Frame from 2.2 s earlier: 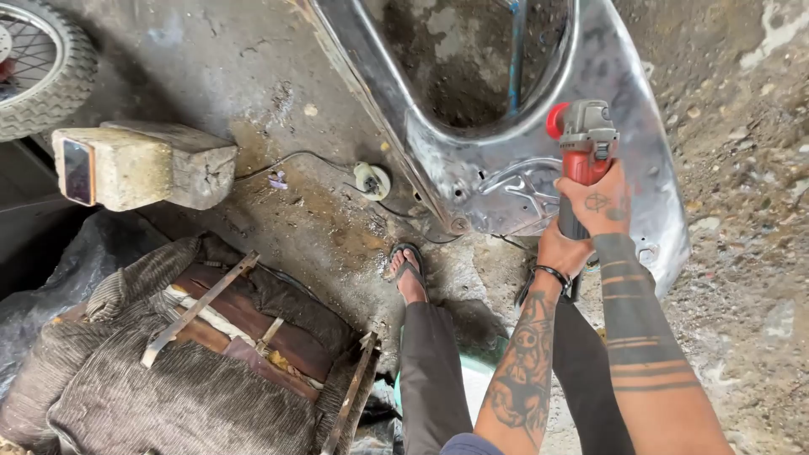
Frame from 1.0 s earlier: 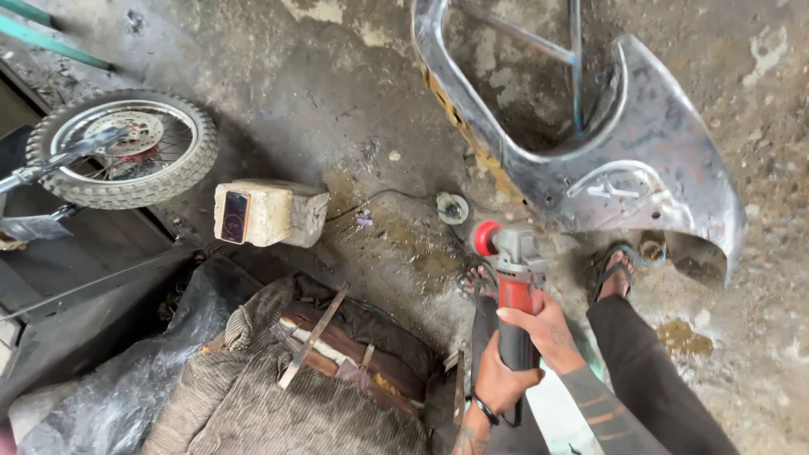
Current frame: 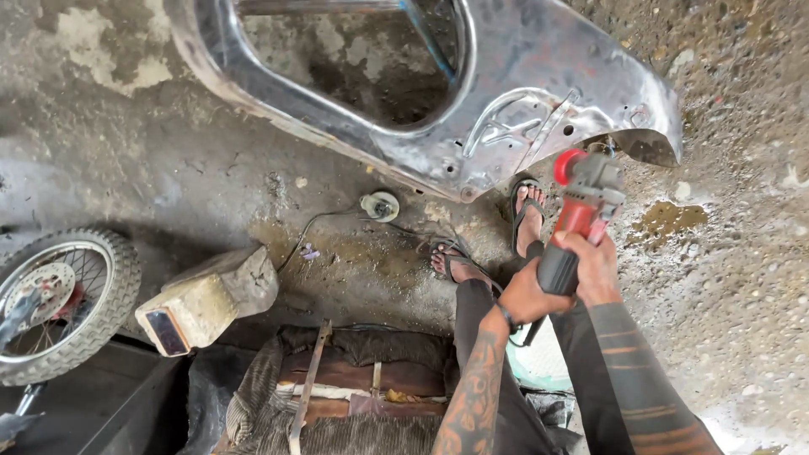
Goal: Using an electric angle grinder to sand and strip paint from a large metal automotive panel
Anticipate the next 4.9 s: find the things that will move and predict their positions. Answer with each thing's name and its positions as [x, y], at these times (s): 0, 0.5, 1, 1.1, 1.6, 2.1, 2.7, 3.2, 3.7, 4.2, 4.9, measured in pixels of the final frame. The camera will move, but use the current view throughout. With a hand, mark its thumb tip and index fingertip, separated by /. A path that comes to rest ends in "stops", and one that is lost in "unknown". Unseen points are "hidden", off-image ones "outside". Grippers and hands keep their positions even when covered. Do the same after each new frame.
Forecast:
red and grey angle grinder: [576, 217] [592, 144] [595, 134] [600, 135] [599, 135] [591, 132] [590, 130] [591, 126] [593, 120] [594, 117] [602, 119]
left hand: [579, 306]/[558, 273] [612, 207]/[576, 197] [617, 200]/[584, 190] [623, 199]/[591, 188] [612, 203]/[591, 190] [594, 201]/[578, 188] [590, 201]/[575, 187] [590, 196]/[577, 186] [592, 191]/[579, 180] [589, 188]/[577, 178] [584, 186]/[573, 172]
right hand: [548, 232]/[563, 224] [567, 163]/[590, 150] [569, 154]/[595, 144] [571, 156]/[599, 145] [572, 155]/[594, 143] [564, 152]/[585, 142] [565, 149]/[582, 141] [568, 146]/[582, 138] [568, 141]/[586, 132] [569, 137]/[586, 128] [595, 140]/[583, 136]

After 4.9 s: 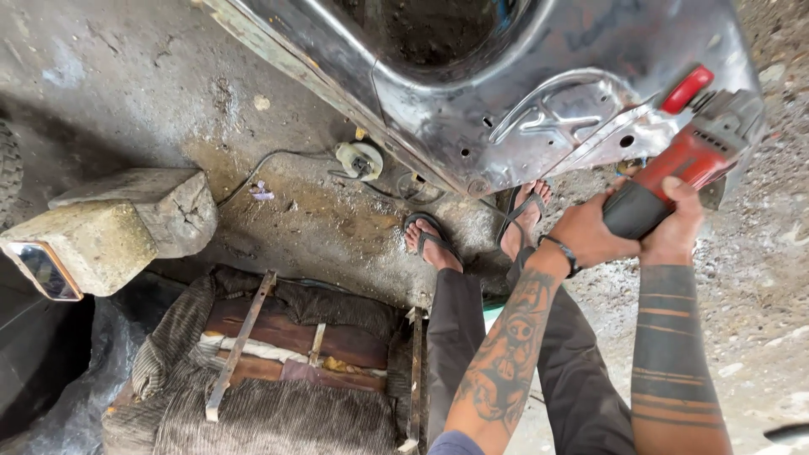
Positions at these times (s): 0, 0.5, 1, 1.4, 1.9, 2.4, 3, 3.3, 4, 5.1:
red and grey angle grinder: [686, 161] [679, 157] [671, 152] [663, 153] [665, 156] [660, 158] [657, 158] [650, 164] [661, 160] [692, 172]
left hand: [637, 248]/[618, 211] [626, 238]/[609, 206] [622, 233]/[603, 203] [613, 234]/[597, 198] [615, 234]/[597, 202] [611, 239]/[592, 204] [610, 239]/[592, 205] [600, 241]/[584, 211] [609, 237]/[593, 203] [643, 252]/[611, 220]
right hand: [666, 185]/[645, 166] [652, 161]/[662, 163] [646, 158]/[658, 162] [639, 159]/[652, 160] [641, 163]/[653, 166] [636, 164]/[650, 170] [631, 165]/[648, 169] [624, 172]/[639, 173] [637, 167]/[651, 170] [662, 179]/[662, 167]

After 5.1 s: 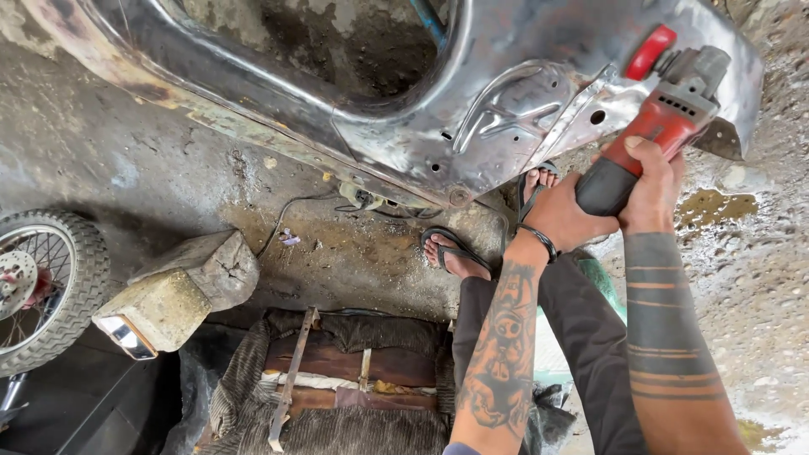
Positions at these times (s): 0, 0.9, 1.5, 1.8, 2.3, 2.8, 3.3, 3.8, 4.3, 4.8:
red and grey angle grinder: [657, 129] [649, 138] [664, 119] [663, 120] [663, 138] [603, 173] [599, 174] stops
left hand: [616, 225]/[590, 197] [619, 230]/[591, 202] [668, 217]/[630, 197] [667, 218]/[633, 199] [654, 232]/[615, 204] [581, 251]/[548, 217] [577, 252]/[544, 217] [574, 254]/[544, 218] stops
right hand: [628, 144]/[633, 130] [622, 152]/[641, 147] [645, 135]/[650, 121] [636, 135]/[648, 119] [639, 151]/[647, 142] [577, 177]/[588, 175] [575, 181]/[587, 176] [573, 182]/[581, 177] stops

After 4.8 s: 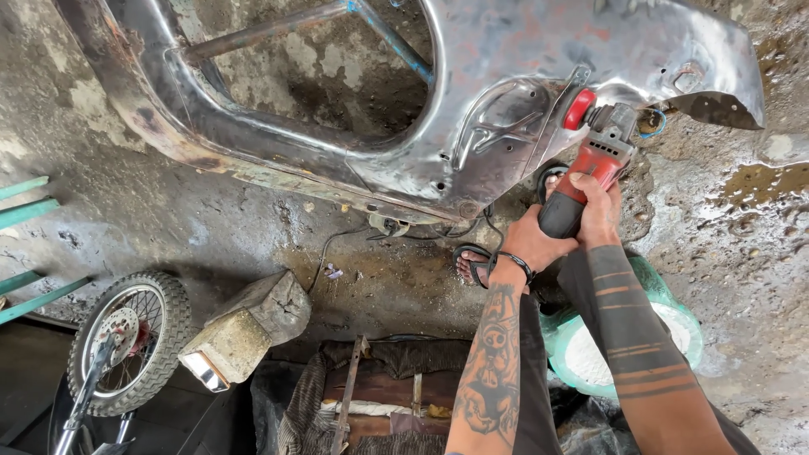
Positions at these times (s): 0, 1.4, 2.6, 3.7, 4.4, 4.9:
red and grey angle grinder: [593, 166] [691, 158] [658, 164] [634, 172] [657, 171] [663, 166]
left hand: [578, 241]/[548, 214] [675, 247]/[664, 224] [643, 246]/[613, 219] [627, 252]/[594, 226] [642, 252]/[609, 223] [639, 245]/[619, 226]
right hand: [568, 174]/[581, 169] [656, 173]/[696, 158] [626, 167]/[650, 167] [604, 178]/[630, 175] [628, 176]/[653, 173] [639, 179]/[654, 169]

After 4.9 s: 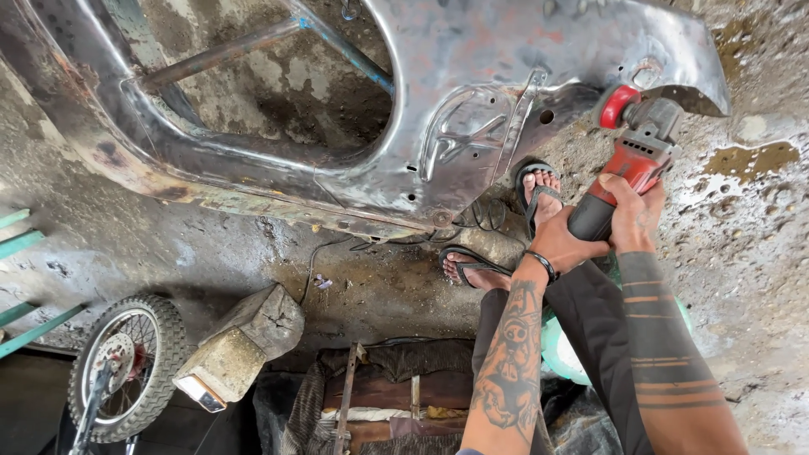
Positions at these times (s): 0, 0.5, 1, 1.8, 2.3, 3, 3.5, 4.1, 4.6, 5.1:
red and grey angle grinder: [628, 164] [603, 178] [602, 174] [599, 178] [614, 188] [658, 219] [633, 150] [657, 123] [719, 93] [761, 30]
left hand: [608, 246]/[590, 226] [595, 259]/[567, 229] [594, 257]/[569, 227] [593, 258]/[566, 231] [607, 272]/[575, 238] [650, 306]/[625, 274] [647, 242]/[618, 219] [659, 220]/[623, 195] [722, 191]/[669, 175] [807, 115]/[740, 119]
right hand: [605, 178]/[620, 167] [576, 181]/[600, 180] [572, 180]/[599, 179] [569, 188]/[595, 183] [590, 192]/[612, 187] [629, 236]/[653, 224] [599, 169]/[642, 153] [623, 130]/[652, 121] [683, 95]/[704, 95] [732, 43]/[735, 49]

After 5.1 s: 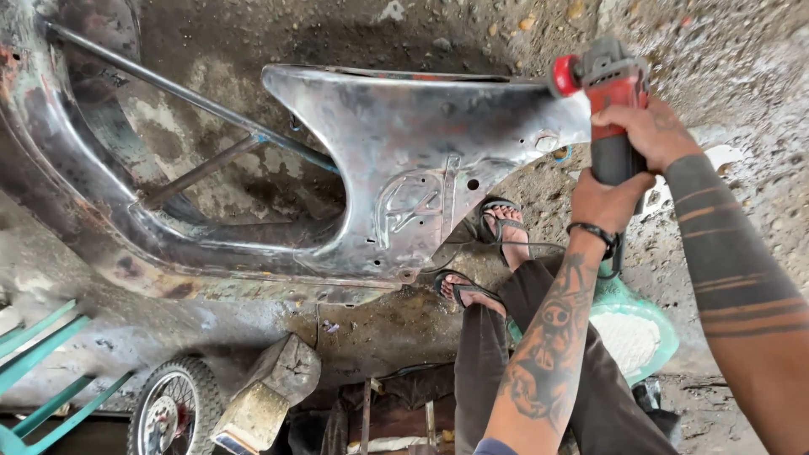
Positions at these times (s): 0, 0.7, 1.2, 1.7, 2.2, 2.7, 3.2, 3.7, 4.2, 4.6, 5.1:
red and grey angle grinder: [613, 106] [621, 97] [618, 99] [614, 103] [597, 114] [618, 115] [633, 127] [636, 147] [657, 158] [642, 162] [483, 140]
left hand: [651, 180]/[618, 175] [652, 170]/[629, 170] [648, 174]/[622, 169] [644, 177]/[623, 176] [617, 195]/[594, 179] [630, 195]/[601, 183] [646, 205]/[619, 197] [646, 226]/[617, 213] [670, 233]/[636, 221] [646, 241]/[628, 225] [522, 218]/[498, 203]
right hand: [594, 117]/[606, 115] [599, 108]/[612, 108] [597, 109]/[611, 112] [595, 113]/[605, 110] [574, 128]/[588, 115] [603, 122]/[611, 127] [612, 137]/[623, 139] [618, 156]/[629, 156] [641, 165]/[657, 171] [622, 170]/[636, 168] [461, 162]/[486, 144]

